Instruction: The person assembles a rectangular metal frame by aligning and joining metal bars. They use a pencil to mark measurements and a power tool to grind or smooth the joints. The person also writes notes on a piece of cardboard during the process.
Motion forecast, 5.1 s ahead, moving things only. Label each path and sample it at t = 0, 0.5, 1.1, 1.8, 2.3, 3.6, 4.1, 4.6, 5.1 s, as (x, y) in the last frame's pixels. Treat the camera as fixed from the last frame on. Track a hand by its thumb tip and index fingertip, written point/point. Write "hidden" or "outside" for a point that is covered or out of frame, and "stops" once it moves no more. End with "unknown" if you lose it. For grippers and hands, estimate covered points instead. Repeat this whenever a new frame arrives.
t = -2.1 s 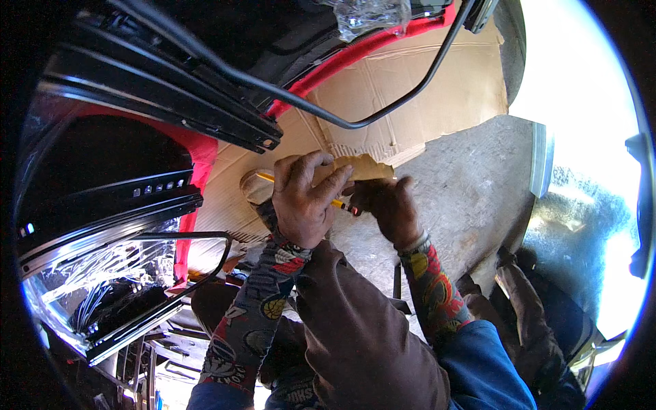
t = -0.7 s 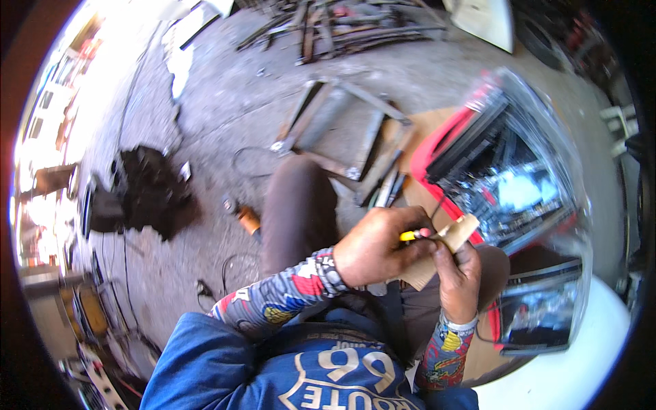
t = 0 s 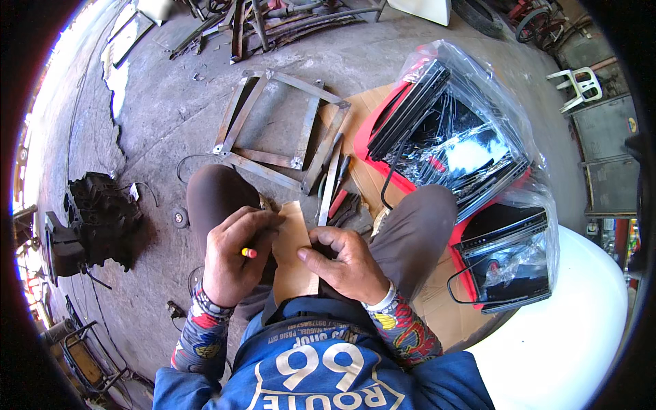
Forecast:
yellow pencil: (248, 252) (251, 240) (252, 237) (220, 228) (226, 204) (318, 225) (323, 219) (332, 181) (287, 208)
torn piece of brown cardboard: (293, 252) (301, 249) (293, 251) (273, 222) (278, 188) (518, 176) (481, 147) (406, 144) (330, 186)
long steel ruler: (330, 184) (330, 184) (330, 184) (330, 184) (330, 184) (330, 184) (339, 201) (333, 196) (347, 184)
left hand: (268, 236)/(275, 222) (279, 235)/(287, 214) (284, 232)/(283, 221) (252, 229)/(255, 226) (261, 203)/(259, 196) (319, 226)/(308, 224) (333, 220)/(323, 222) (350, 185)/(347, 194) (301, 215)/(299, 207)
right hand: (301, 253)/(309, 252) (308, 253)/(306, 248) (302, 228)/(303, 211) (305, 193)/(300, 196) (308, 168)/(297, 159) (514, 181)/(526, 167) (494, 138)/(489, 126) (415, 135)/(403, 131) (336, 176)/(339, 174)

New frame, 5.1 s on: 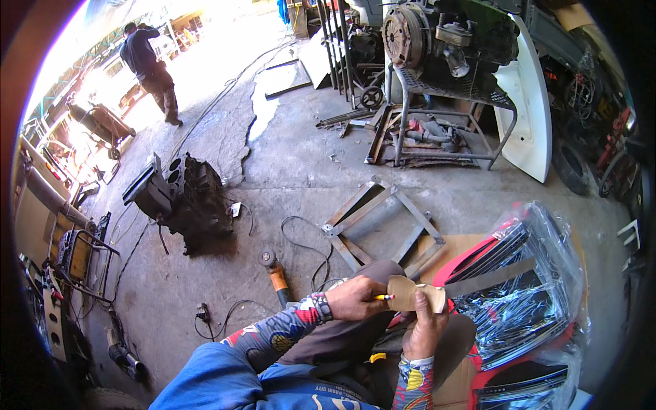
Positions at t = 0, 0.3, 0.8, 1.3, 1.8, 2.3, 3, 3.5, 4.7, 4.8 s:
yellow pencil: (378, 297) (366, 279) (392, 290) (392, 290) (400, 283) (368, 289) (373, 293) (363, 294) (361, 308) (361, 308)
torn piece of brown cardboard: (416, 295) (409, 293) (403, 304) (392, 309) (397, 303) (414, 295) (412, 303) (406, 305) (409, 313) (409, 313)
long steel ruler: (436, 293) (428, 294) (423, 292) (419, 293) (421, 295) (412, 297) (406, 302) (422, 304) (414, 310) (414, 310)
left hand: (386, 306)/(385, 301) (384, 290)/(389, 277) (399, 304)/(416, 290) (398, 305)/(403, 289) (413, 299)/(409, 285) (385, 299)/(383, 295) (389, 307)/(383, 300) (380, 317)/(376, 298) (383, 322)/(393, 302) (384, 322)/(393, 302)
right hand: (424, 290)/(425, 290) (417, 290)/(419, 290) (391, 303)/(400, 293) (387, 305)/(395, 297) (395, 302)/(397, 295) (428, 289)/(422, 286) (402, 304)/(399, 299) (398, 309)/(392, 311) (431, 304)/(410, 304) (431, 304)/(411, 304)

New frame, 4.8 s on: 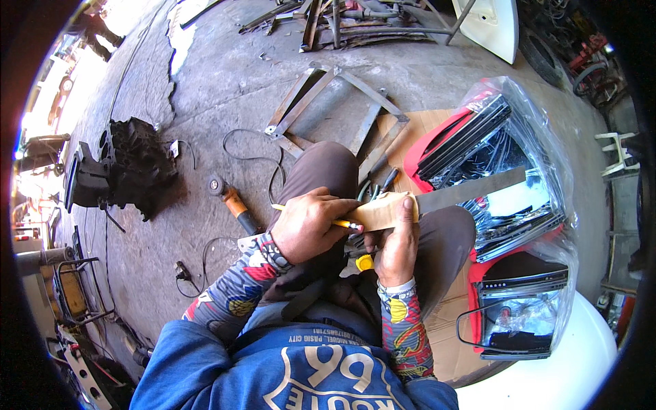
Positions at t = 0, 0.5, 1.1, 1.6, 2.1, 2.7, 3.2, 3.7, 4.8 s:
yellow pencil: (318, 218) (244, 181) (324, 249) (294, 257) (298, 268) (288, 267) (291, 264) (287, 263) (298, 261)
torn piece of brown cardboard: (381, 212) (384, 210) (374, 209) (372, 218) (368, 221) stops
left hand: (353, 230)/(358, 202) (196, 167)/(261, 159) (341, 255)/(346, 229) (324, 234)/(322, 226) (329, 245)/(336, 234) (332, 238)/(323, 238) (330, 234)/(322, 234) (328, 233)/(322, 233) (323, 231)/(329, 224)
right hand: (409, 197)/(382, 200) (387, 205)/(378, 205) (376, 208)/(374, 202) (369, 217)/(372, 205) (368, 219)/(368, 207) (364, 220)/(362, 210) (364, 218)/(360, 209) (352, 224)/(360, 207) (357, 220)/(361, 208)

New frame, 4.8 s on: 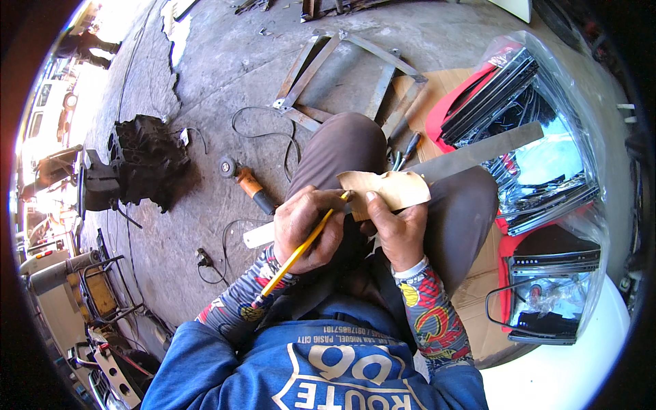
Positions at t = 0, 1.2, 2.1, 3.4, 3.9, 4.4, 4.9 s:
yellow pencil: (303, 247) (289, 248) (291, 250) (286, 242) (278, 239) (287, 239) (282, 235)
torn piece of brown cardboard: (383, 193) (379, 203) stops
left hand: (331, 210)/(336, 202) (338, 214)/(331, 217) (336, 216)/(330, 219) (334, 210)/(323, 215) stops
right hand: (372, 194)/(377, 179) (387, 190)/(378, 185) (364, 205)/(368, 188) (365, 202)/(371, 187) (365, 202)/(368, 190) stops

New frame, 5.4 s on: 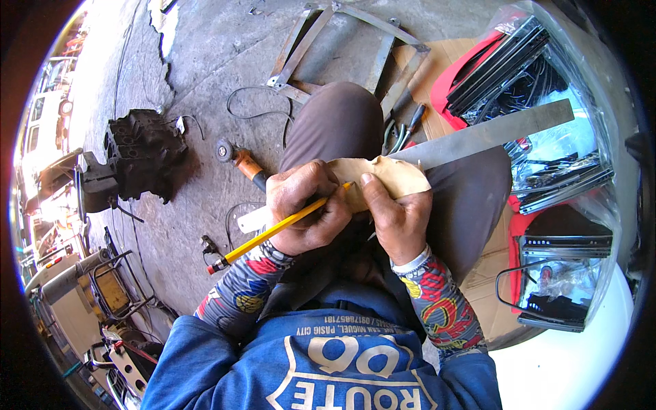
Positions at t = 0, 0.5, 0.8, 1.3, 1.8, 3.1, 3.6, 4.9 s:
yellow pencil: (281, 227) (276, 221) (283, 225) (284, 220) (268, 214) (272, 252) (275, 229) (266, 240)
long steel ruler: (407, 164) (407, 164) (406, 165) (408, 166) (403, 165) (397, 170) (398, 172) (395, 175)
left hand: (333, 190)/(324, 194) (333, 187)/(323, 191) (337, 189)/(327, 193) (341, 187)/(329, 191) (321, 180)/(312, 184) (325, 214)/(315, 217) (329, 193)/(317, 192) (314, 198)/(304, 194)
right hand: (366, 176)/(363, 173) (368, 175)/(364, 172) (370, 173)/(365, 169) (374, 172)/(366, 168) (374, 171)/(365, 167) (390, 167)/(376, 166) (386, 170)/(376, 166) (390, 174)/(374, 171)

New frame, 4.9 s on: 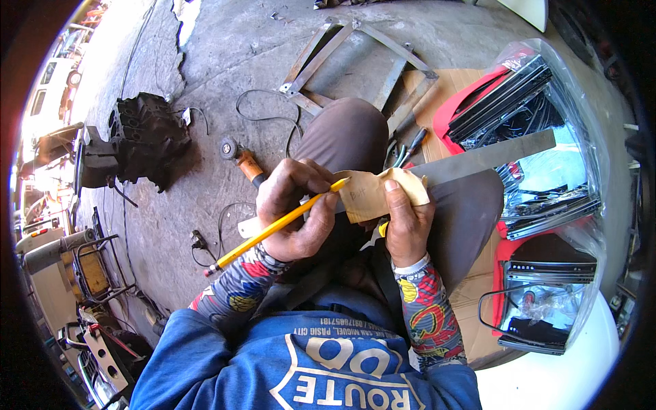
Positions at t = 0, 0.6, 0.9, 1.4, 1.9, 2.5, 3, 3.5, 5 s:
yellow pencil: (278, 225) (284, 220) (286, 220) (287, 215) (291, 213) (277, 202) (291, 214) (294, 213) (299, 214)
long steel ruler: (399, 182) (398, 177) (400, 176) (403, 175) (406, 174) (407, 173) (401, 173) (402, 172) (409, 172)
left hand: (327, 192)/(319, 187) (327, 181)/(325, 175) (331, 185)/(326, 178) (345, 191)/(335, 192) (345, 188)/(335, 191) (338, 185)/(325, 186) (340, 190)/(334, 187) (349, 190)/(339, 194) (353, 187)/(344, 191)

